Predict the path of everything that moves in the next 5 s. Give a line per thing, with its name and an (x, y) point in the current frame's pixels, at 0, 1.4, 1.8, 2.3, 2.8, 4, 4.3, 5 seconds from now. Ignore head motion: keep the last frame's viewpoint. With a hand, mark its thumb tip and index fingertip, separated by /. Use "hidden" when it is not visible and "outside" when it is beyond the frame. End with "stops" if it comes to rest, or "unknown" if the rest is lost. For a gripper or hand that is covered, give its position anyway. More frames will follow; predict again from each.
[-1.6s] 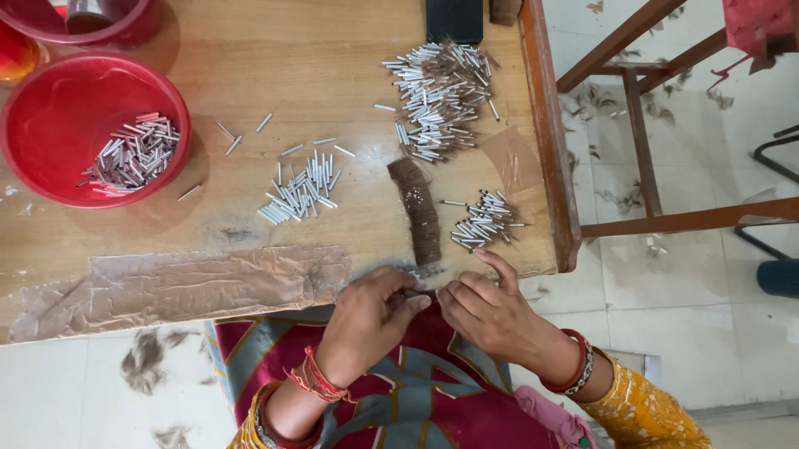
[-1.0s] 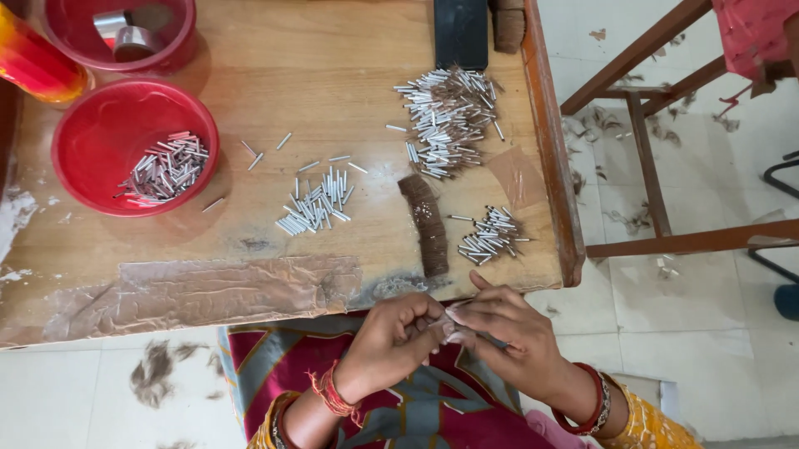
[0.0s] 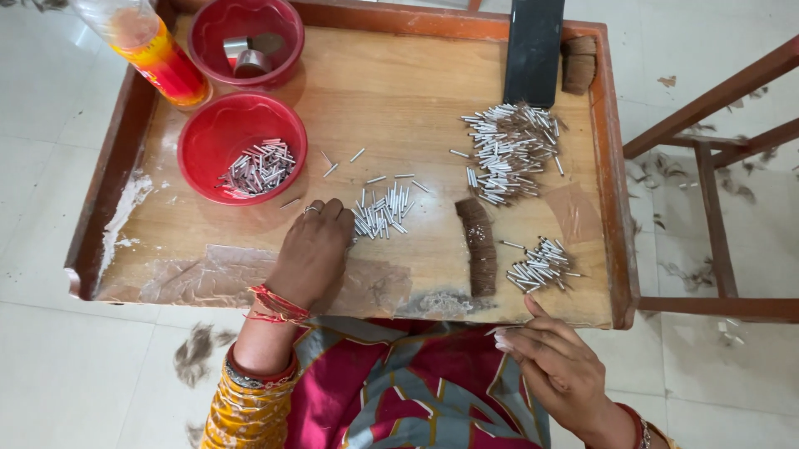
small silver metal tube: hidden (484, 332) (493, 335) (496, 340) (495, 350) hidden hidden hidden
left hand: (334, 244)/(344, 231) (475, 325)/(470, 317) (478, 331)/(474, 322) (480, 336)/(479, 325) (478, 343)/(471, 335) (480, 299)/(484, 280) (484, 301)/(483, 277) (455, 311)/(445, 300)
right hand: (516, 347)/(503, 330) (508, 342)/(503, 325) (507, 350)/(503, 319) (514, 356)/(507, 330) (511, 360)/(505, 345) (500, 322)/(496, 312) (499, 329)/(493, 318) (494, 343)/(489, 323)

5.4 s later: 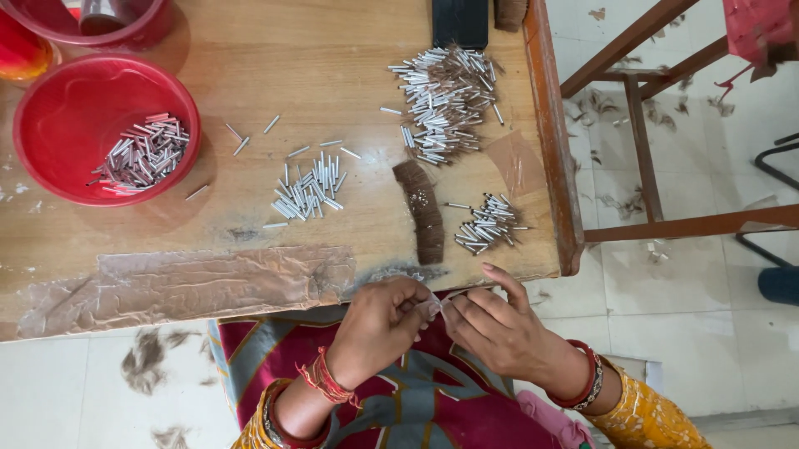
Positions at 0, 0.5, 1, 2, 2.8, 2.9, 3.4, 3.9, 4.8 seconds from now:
small silver metal tube: (275, 226) (275, 226) (331, 257) (450, 322) (441, 308) (444, 308) (450, 308) (452, 320) hidden
left hand: (425, 310)/(428, 304) (435, 321)/(439, 320) (266, 227)/(264, 227) (438, 315)/(437, 302) (428, 301)/(424, 294) (429, 301)/(426, 293) (434, 307)/(428, 293) (436, 316)/(431, 306) (411, 277)/(397, 223)
right hand: (451, 319)/(449, 307) (462, 322)/(450, 307) (469, 306)/(456, 291) (460, 326)/(459, 316) (461, 314)/(454, 297) (465, 317)/(454, 299) (473, 325)/(461, 303) (476, 332)/(458, 309) (472, 274)/(446, 255)

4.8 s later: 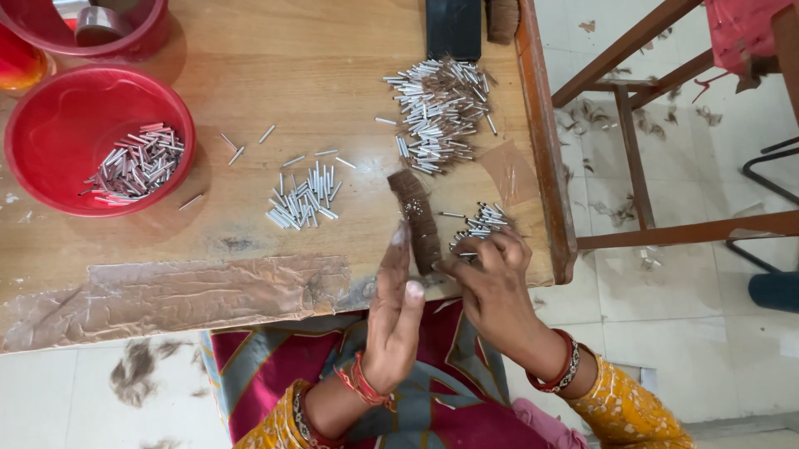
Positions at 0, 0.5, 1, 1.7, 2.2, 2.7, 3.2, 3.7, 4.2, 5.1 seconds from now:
small silver metal tube: hidden hidden hidden hidden hidden hidden hidden hidden (443, 324) (436, 305)
left hand: (408, 286)/(394, 232) (429, 263)/(431, 246) (428, 268)/(428, 246) (417, 266)/(402, 252) (424, 318)/(416, 303) (434, 323)/(433, 322) (366, 259)/(368, 257) (348, 233)/(355, 218) (429, 313)/(427, 301) (423, 302)/(418, 294)
right hand: (469, 282)/(443, 263) (454, 288)/(445, 277) (449, 284)/(440, 277) (455, 309)/(440, 290) (448, 322)/(446, 306) (452, 334)/(446, 313) (463, 315)/(452, 301) (465, 317)/(454, 303) (456, 328)/(455, 317) (453, 311)/(451, 295)

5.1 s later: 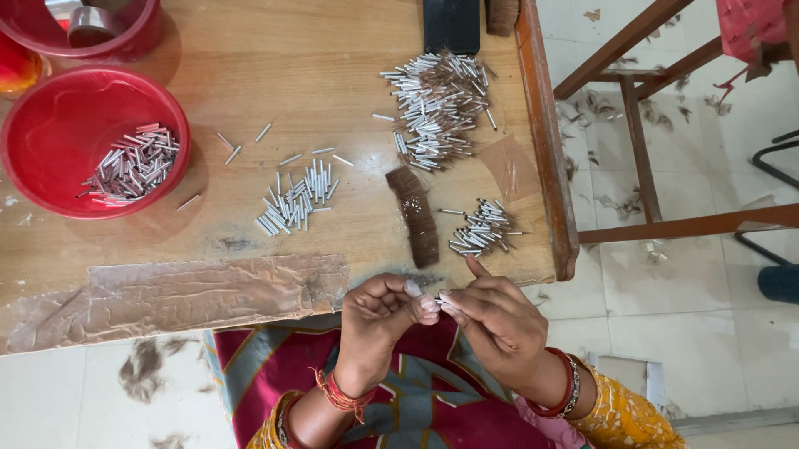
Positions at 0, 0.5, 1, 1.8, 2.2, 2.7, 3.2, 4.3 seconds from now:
brown strip of brush hair: (417, 216) (417, 216) (417, 216) (417, 216) (421, 219) (424, 229) (426, 231) (420, 228)
small silver metal tube: (436, 302) (441, 309) (445, 312) (457, 273) hidden hidden hidden hidden
left hand: (422, 299)/(417, 291) (424, 306)/(420, 297) (428, 309)/(425, 300) (430, 276)/(426, 261) (417, 229)/(420, 191) (426, 271)/(430, 202) (427, 271)/(427, 198) (424, 316)/(416, 300)
right hand: (451, 308)/(449, 292) (450, 323)/(445, 288) (466, 322)/(454, 298) (476, 286)/(467, 274) (468, 284)/(442, 273) (446, 293)/(439, 279) (447, 293)/(438, 283) (446, 315)/(443, 306)

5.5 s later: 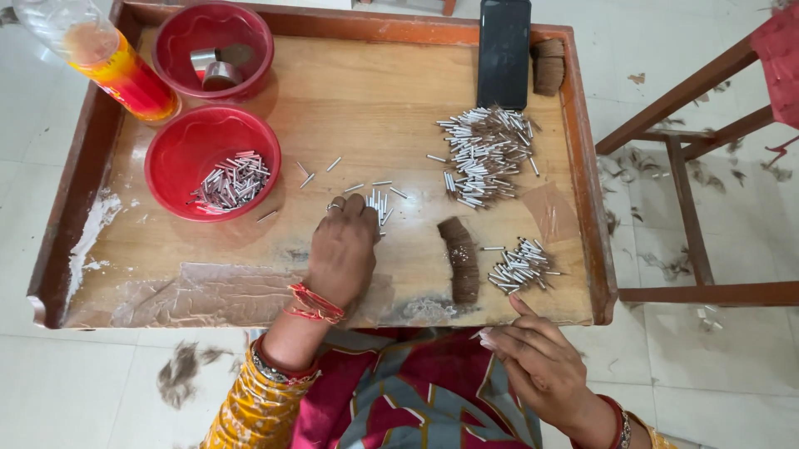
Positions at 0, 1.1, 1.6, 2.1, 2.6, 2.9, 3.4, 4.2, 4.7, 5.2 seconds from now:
small silver metal tube: hidden (474, 353) (474, 339) (479, 341) (480, 357) (500, 301) hidden hidden hidden hidden
left hand: (367, 234)/(368, 229) (463, 339)/(463, 332) (459, 335)/(455, 327) (464, 338)/(459, 331) (465, 349)/(460, 343) (452, 316)/(453, 291) (458, 295)/(448, 262) (465, 295)/(467, 280) (468, 299)/(468, 276) (452, 292)/(441, 279)
right hand: (494, 344)/(490, 328) (484, 360)/(485, 342) (490, 352)/(481, 326) (498, 354)/(489, 331) (494, 365)/(486, 348) (520, 316)/(514, 302) (501, 325)/(483, 310) (485, 319)/(475, 309) (486, 330)/(477, 320) (488, 339)/(472, 319)

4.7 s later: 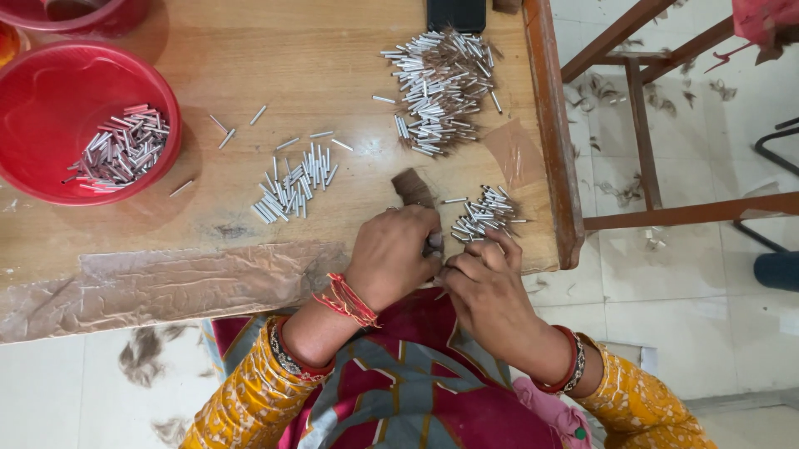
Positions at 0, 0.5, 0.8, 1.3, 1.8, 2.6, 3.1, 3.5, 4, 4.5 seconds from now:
small silver metal tube: hidden hidden hidden hidden hidden (434, 293) (444, 319) (435, 309) (442, 304) (446, 308)
left hand: (432, 258)/(431, 233) (414, 256)/(400, 243) (410, 293)/(400, 280) (432, 311)/(430, 309) (426, 296)/(426, 293) (429, 296)/(433, 275) (432, 308)/(431, 299) (428, 301)/(426, 291) stops
right hand: (453, 288)/(443, 279) (456, 297)/(438, 279) (445, 306)/(441, 287) (451, 327)/(449, 296) (473, 313)/(455, 299) (466, 312)/(460, 299) (457, 323)/(455, 312) (452, 313)/(448, 298) (452, 318)/(448, 283) (466, 320)/(457, 299)

